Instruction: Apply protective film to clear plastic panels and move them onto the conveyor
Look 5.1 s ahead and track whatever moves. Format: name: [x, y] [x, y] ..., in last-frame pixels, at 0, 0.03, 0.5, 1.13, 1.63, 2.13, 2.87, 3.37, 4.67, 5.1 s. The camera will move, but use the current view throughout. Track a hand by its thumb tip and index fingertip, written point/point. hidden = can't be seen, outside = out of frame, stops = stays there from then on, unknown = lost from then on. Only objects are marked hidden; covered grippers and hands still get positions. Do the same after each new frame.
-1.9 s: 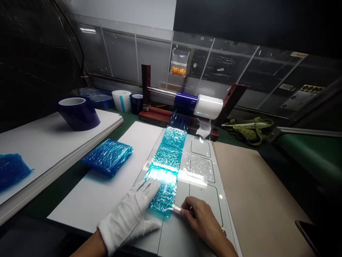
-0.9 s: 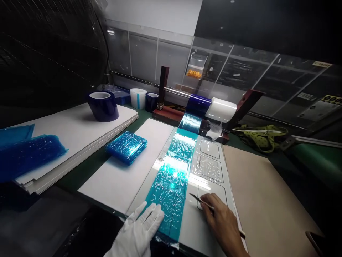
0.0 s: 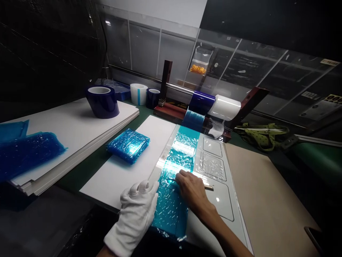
craft knife: [203, 186] [203, 187] [208, 214] [217, 214] [214, 200] [213, 188] [195, 152] [224, 174] [223, 190] [228, 195]
panel wrapped in blue film: [171, 207] [172, 207] [176, 205] [138, 203] [123, 191] [124, 180] [124, 180] [124, 180] hidden hidden
panel wrapped in blue film: [178, 164] [178, 164] [178, 164] [178, 164] [178, 164] [178, 164] [178, 169] [178, 170] [119, 186] [119, 186]
left hand: [152, 192]/[158, 183] [152, 192]/[158, 182] [177, 252]/[169, 194] [119, 212]/[139, 203] [129, 169]/[106, 148] [133, 151]/[119, 132] [163, 155]/[168, 153] [167, 159]/[170, 148] [103, 194]/[121, 181] [105, 206]/[127, 188]
right hand: [180, 178]/[179, 185] [184, 180]/[182, 186] [209, 212]/[203, 213] [213, 216]/[212, 218] unknown

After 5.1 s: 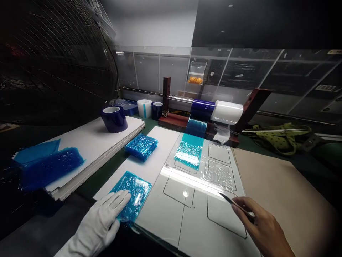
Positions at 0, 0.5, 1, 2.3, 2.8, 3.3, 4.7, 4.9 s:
craft knife: [238, 206] [266, 209] [255, 199] [305, 229] stops
left hand: [113, 213]/[132, 195] [164, 187]/[167, 166] [230, 196]/[226, 174] unknown
right hand: [233, 206]/[234, 205] [261, 206]/[253, 202] [256, 198]/[254, 202] unknown

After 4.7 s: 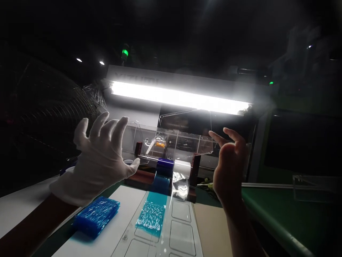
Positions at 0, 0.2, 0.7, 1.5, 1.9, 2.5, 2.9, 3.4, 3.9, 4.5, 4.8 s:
clear plastic panel: [130, 141] [125, 136] [138, 133] outside outside outside outside outside outside outside outside
clear plastic panel: [190, 133] [190, 132] [199, 135] outside outside outside outside [215, 236] [214, 240] stops
clear plastic sprue: [152, 143] [153, 139] [166, 136] outside outside outside outside [198, 224] [198, 227] stops
left hand: [139, 157]/[126, 118] [140, 151]/[127, 112] [147, 150]/[139, 110] outside/[146, 227] outside/[149, 235] outside/[163, 244] outside unknown
right hand: [232, 146]/[216, 132] [235, 144]/[218, 129] [245, 145]/[223, 132] outside/[189, 231] outside/[194, 238] outside/[196, 238] outside/[208, 252] [215, 252]/[216, 216] outside outside unknown

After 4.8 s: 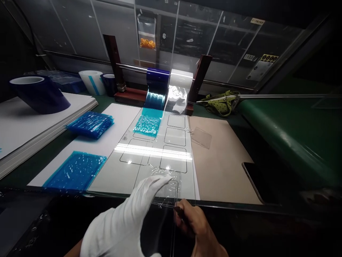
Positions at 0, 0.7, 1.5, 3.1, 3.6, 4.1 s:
craft knife: [180, 212] [196, 219] [213, 171] [211, 173] stops
clear plastic panel: [160, 218] [179, 217] [147, 197] [172, 157] stops
clear plastic panel: [201, 138] [201, 138] [201, 138] [201, 138] [200, 136] [172, 169]
clear plastic sprue: [190, 131] [190, 131] [190, 131] [190, 131] [190, 129] [193, 162]
left hand: [152, 256]/[164, 179] [175, 247]/[194, 178] [142, 197]/[163, 173] [97, 169]/[131, 157] [118, 171]/[133, 155] [188, 189]/[161, 141]
right hand: outside/[181, 228] outside/[200, 231] [203, 172]/[208, 162] [173, 163]/[177, 136] [190, 122]/[192, 126] [207, 150]/[202, 153]

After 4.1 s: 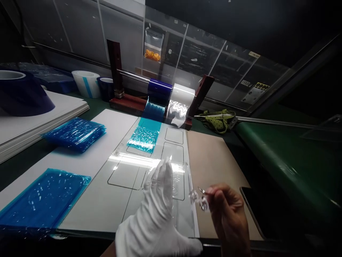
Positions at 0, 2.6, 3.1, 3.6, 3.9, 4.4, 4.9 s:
craft knife: [207, 195] [207, 195] [208, 194] [206, 208] [180, 235] [179, 232] [185, 234]
clear plastic panel: [171, 200] hidden hidden [149, 230] [151, 242] [159, 247] [169, 244]
right hand: [219, 189]/[213, 191] outside [227, 208]/[225, 204] [210, 208]/[202, 214] outside/[169, 238] outside/[174, 254] outside/[179, 251]

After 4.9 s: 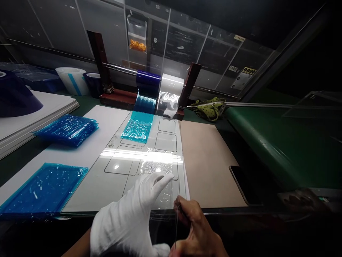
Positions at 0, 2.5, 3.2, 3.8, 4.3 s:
craft knife: [178, 207] [215, 174] stops
clear plastic panel: [163, 214] [172, 168] [147, 172] [153, 155] [165, 138]
left hand: [163, 245]/[170, 175] [187, 171]/[167, 138] [158, 162]/[127, 136] [157, 155]/[124, 129] [127, 164]/[96, 145]
right hand: outside/[171, 218] [230, 208]/[238, 195] [153, 190]/[173, 158] [159, 166]/[168, 138] [171, 148]/[172, 122]

